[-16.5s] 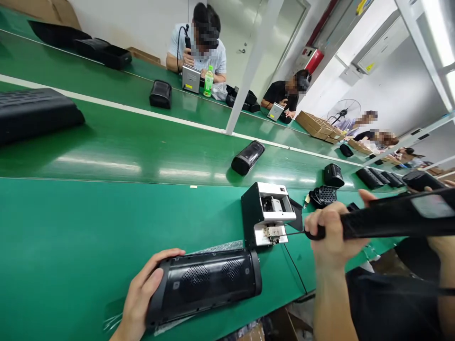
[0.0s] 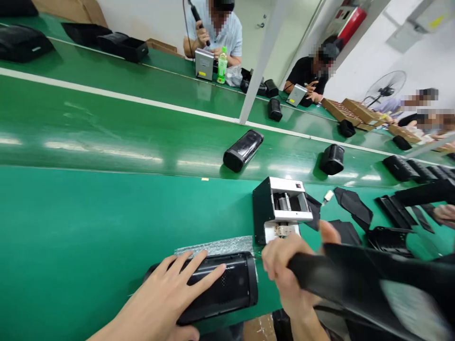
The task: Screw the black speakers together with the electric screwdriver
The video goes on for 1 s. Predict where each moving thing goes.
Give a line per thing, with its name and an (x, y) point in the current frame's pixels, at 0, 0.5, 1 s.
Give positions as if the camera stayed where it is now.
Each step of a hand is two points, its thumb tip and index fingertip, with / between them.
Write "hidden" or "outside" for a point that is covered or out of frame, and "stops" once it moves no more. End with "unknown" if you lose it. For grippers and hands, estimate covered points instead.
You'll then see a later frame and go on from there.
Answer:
black speaker: (205, 287) (221, 276) (217, 281)
black electric screwdriver: hidden (436, 240) (363, 266)
left hand: (191, 317)/(222, 268) (204, 295)/(223, 256) (190, 306)/(188, 252)

